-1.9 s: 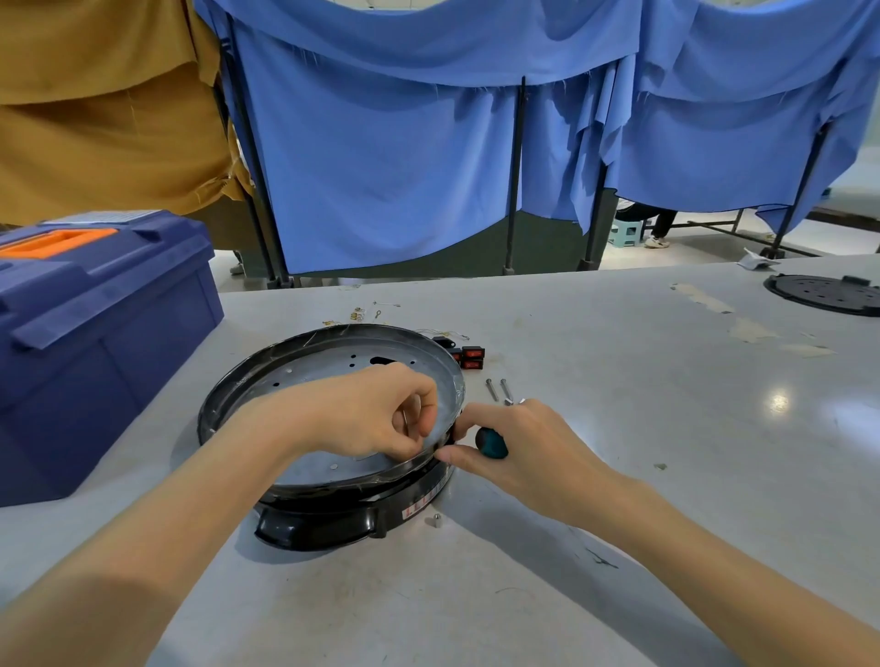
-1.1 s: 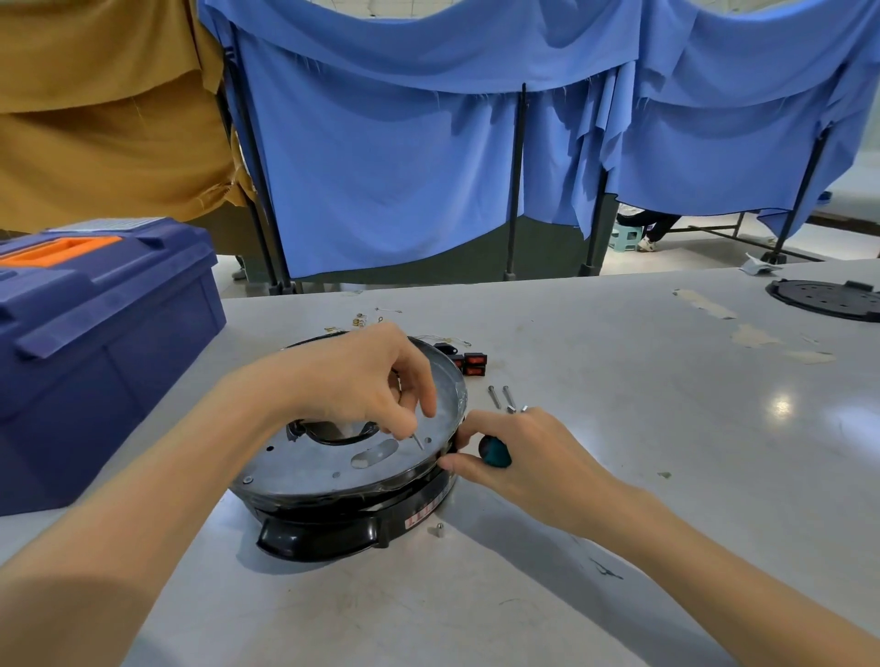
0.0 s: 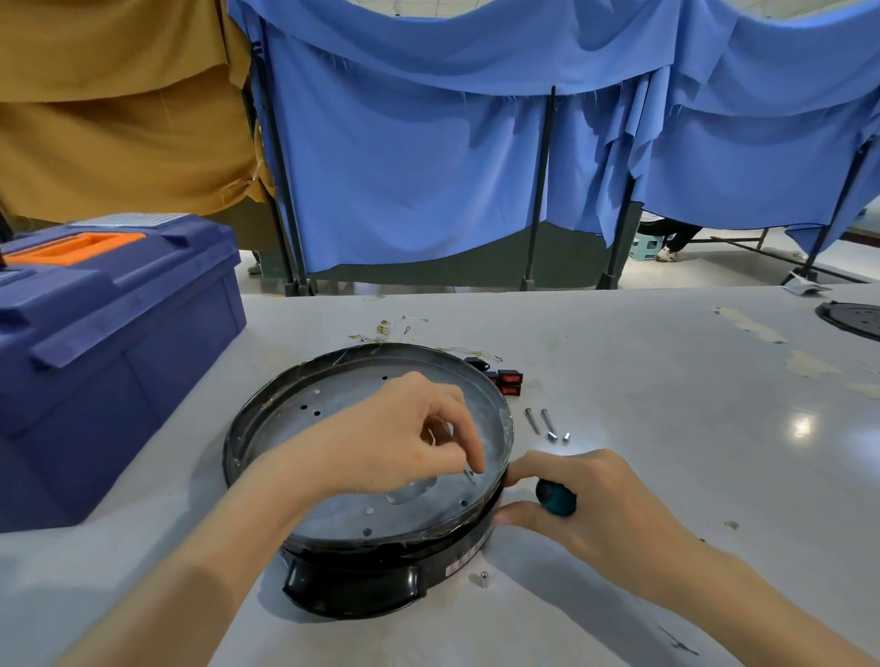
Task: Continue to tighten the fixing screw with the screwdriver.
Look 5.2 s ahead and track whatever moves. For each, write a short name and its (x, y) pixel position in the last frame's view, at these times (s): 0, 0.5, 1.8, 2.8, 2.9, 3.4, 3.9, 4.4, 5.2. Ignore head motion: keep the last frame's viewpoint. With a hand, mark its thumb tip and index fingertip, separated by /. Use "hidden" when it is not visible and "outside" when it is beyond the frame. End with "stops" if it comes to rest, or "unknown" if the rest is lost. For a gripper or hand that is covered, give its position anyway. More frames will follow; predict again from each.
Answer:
round black appliance base with metal plate: (369, 470) (366, 471) (371, 470) (381, 457) (381, 458) (378, 456) (377, 450) stops
teal-handled screwdriver: (557, 496) (561, 452) (580, 518) (552, 476) (552, 479) (556, 478) (566, 484) (585, 466) (589, 533)
long silver screw: (469, 476) hidden (527, 518) (499, 478) (499, 479) (497, 476) (503, 468) (540, 465) (525, 445)
left hand: (455, 457)/(486, 476) (517, 416)/(541, 400) (439, 538)/(458, 540) (380, 594)/(427, 497) (387, 571)/(426, 509) (448, 590)/(476, 505) (461, 519)/(479, 505) (463, 540)/(478, 449) (451, 542)/(448, 395)
right hand: (492, 511)/(494, 492) (500, 440)/(510, 455) (519, 530)/(533, 540) (497, 493)/(516, 497) (496, 495)/(516, 497) (498, 483)/(509, 486) (514, 488)/(531, 492) (531, 485)/(564, 508) (508, 467)/(518, 472)

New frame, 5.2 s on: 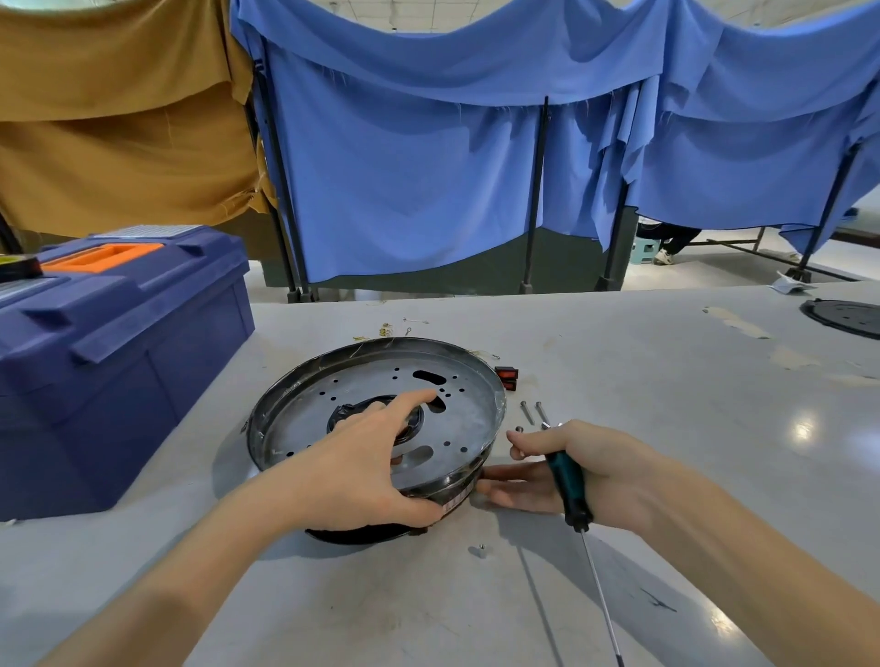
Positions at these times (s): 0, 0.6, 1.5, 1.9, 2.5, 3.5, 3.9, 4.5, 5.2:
teal-handled screwdriver: (576, 509) (548, 516) (598, 512) (613, 464) (529, 406) (521, 410) (522, 410) (523, 413) (529, 502)
long silver screw: (517, 432) (507, 427) (536, 437) (542, 374) (449, 440) (455, 479) (460, 477) hidden hidden
left hand: (449, 517)/(445, 387) (448, 471)/(468, 421) (456, 526)/(485, 472) (466, 466)/(490, 416) (455, 420)/(454, 429) (450, 465)/(467, 471) (454, 479)/(483, 468) (480, 458)/(421, 496) (447, 497)/(444, 495)
right hand: (501, 452)/(510, 457) (487, 446)/(499, 463) (519, 461)/(526, 462) (529, 396)/(541, 415) (469, 438)/(485, 444) (466, 443)/(493, 457) (467, 445)/(495, 458) (470, 446)/(497, 459) (487, 570)/(500, 540)

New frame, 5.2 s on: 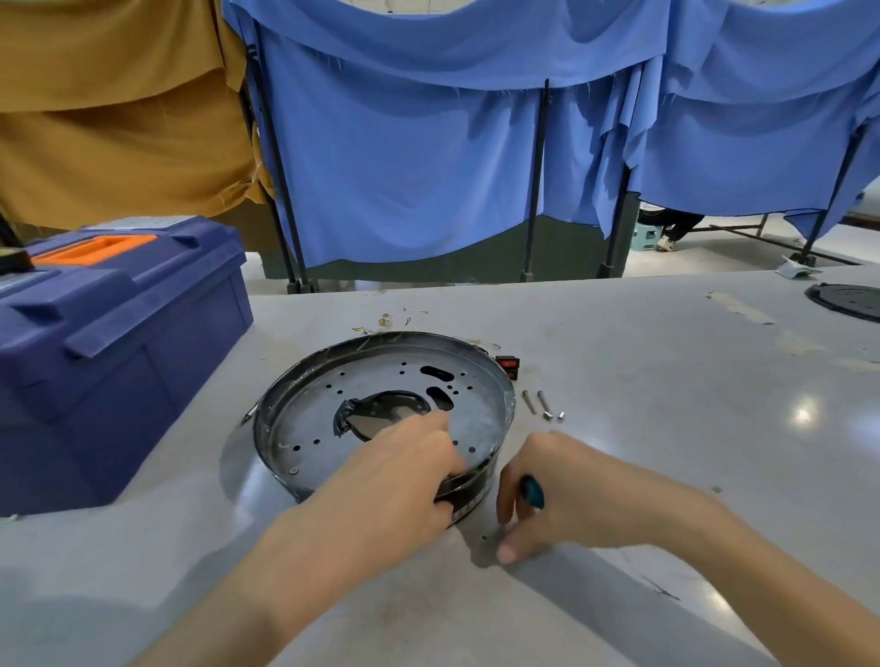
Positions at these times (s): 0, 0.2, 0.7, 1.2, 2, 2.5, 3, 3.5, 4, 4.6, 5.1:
round black appliance base with metal plate: (384, 433) (384, 434) (380, 419) (379, 378) (437, 405) (427, 387) (417, 371) (421, 368) (414, 366) stops
teal-handled screwdriver: (532, 491) (512, 506) (541, 479) (629, 468) (632, 372) (623, 371) (613, 382) (545, 403) (516, 293) (537, 279) (506, 306)
small silver nut: (485, 540) hidden hidden hidden (508, 285) (507, 282) (498, 283) (462, 278) (447, 263) (448, 252) (447, 253)
left hand: (449, 487)/(446, 485) (469, 493)/(450, 498) (458, 454)/(412, 465) (449, 335)/(439, 347) (369, 269)/(393, 279) (371, 255)/(394, 275) (378, 206)/(347, 288) (431, 262)/(431, 272) (440, 287)/(432, 282) (403, 291)/(415, 280) (407, 294)/(411, 280)
right hand: (490, 559)/(503, 529) (472, 551)/(484, 534) (512, 517)/(518, 520) (514, 422)/(528, 433) (508, 287)/(514, 309) (512, 287)/(526, 304) (500, 289)/(510, 308) (465, 283)/(475, 298) (432, 259)/(444, 274) (449, 254)/(450, 246) (459, 260)/(461, 243)

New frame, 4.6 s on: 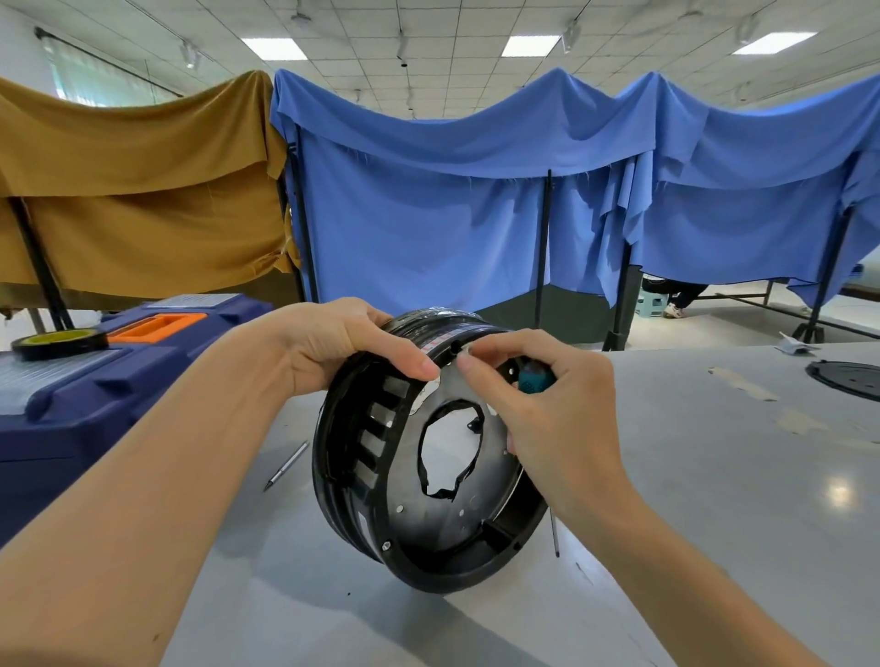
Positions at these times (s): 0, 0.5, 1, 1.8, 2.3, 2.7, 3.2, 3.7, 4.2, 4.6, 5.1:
round black appliance base with metal plate: (430, 451) (430, 451) (432, 450) (435, 450) (439, 451) (439, 449) (390, 457) (404, 512) (398, 511) (417, 535) (417, 544)
teal-handled screwdriver: (535, 378) (510, 396) (500, 405) (530, 371) (541, 375) (544, 371) (536, 434) (576, 517) (665, 504) (669, 522) (661, 521)
left hand: (424, 383)/(433, 369) (428, 386)/(430, 368) (436, 383)/(431, 367) (450, 379)/(449, 365) (458, 381)/(455, 366) (459, 404)/(451, 370) (460, 454)/(439, 392) (508, 543)/(502, 456) (497, 557)/(502, 479) (545, 536)/(480, 556) (509, 582)/(536, 519)
right hand: (462, 355)/(464, 350) (471, 357)/(473, 343) (470, 356)/(473, 341) (477, 341)/(477, 341) (486, 342)/(492, 347) (483, 352)/(501, 347) (491, 397)/(489, 349) (518, 506)/(526, 419) (514, 531)/(524, 457) (529, 557)/(529, 476) (524, 576)/(537, 531)

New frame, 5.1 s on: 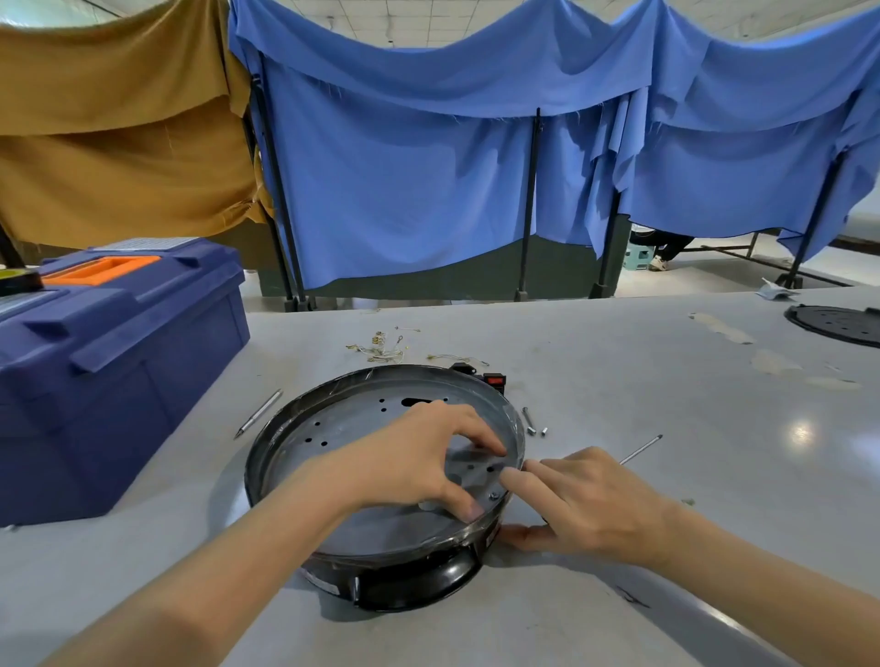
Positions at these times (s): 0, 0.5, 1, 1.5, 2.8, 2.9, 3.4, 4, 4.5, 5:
teal-handled screwdriver: (633, 455) (634, 463) (612, 359) (538, 383) (502, 387) (502, 388) (505, 396) (503, 374) (507, 388) (499, 382)
left hand: (479, 518)/(508, 458) (488, 518)/(504, 462) (498, 526)/(501, 465) (506, 524)/(502, 464) (507, 523)/(503, 461) (506, 524)/(504, 459) (519, 434)/(517, 397) (516, 386)/(544, 387) (503, 418)/(534, 405) (505, 405)/(529, 413)
right hand: (495, 512)/(508, 469) (502, 502)/(509, 475) (642, 207)/(613, 293) (577, 240)/(546, 314) (505, 309)/(467, 340) (498, 306)/(469, 329) (466, 334)/(540, 343) (483, 330)/(480, 323) (477, 333)/(477, 325) (459, 277)/(474, 341)

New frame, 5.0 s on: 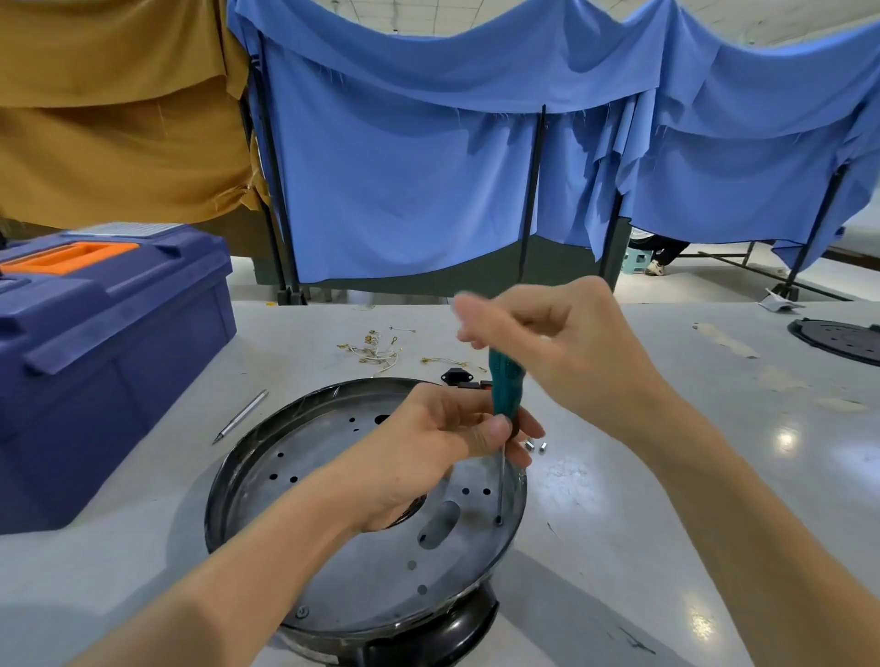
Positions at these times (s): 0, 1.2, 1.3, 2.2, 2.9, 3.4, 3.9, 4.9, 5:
teal-handled screwdriver: (506, 403) (516, 429) (511, 428) (512, 427) (503, 432) (528, 425) (513, 431) (506, 416) (504, 420)
left hand: (509, 424)/(535, 434) (511, 413)/(542, 444) (515, 416)/(545, 428) (509, 416)/(536, 442) (500, 419)/(531, 428) (528, 439)/(539, 417) (507, 429)/(529, 418) (501, 439)/(523, 423) (507, 445)/(522, 419)
right hand: (467, 285)/(478, 355) (470, 264)/(541, 353) (472, 271)/(529, 352) (462, 270)/(516, 360) (448, 283)/(512, 368) (586, 282)/(546, 367) (474, 286)/(527, 364) (458, 278)/(524, 353) (468, 281)/(511, 361)

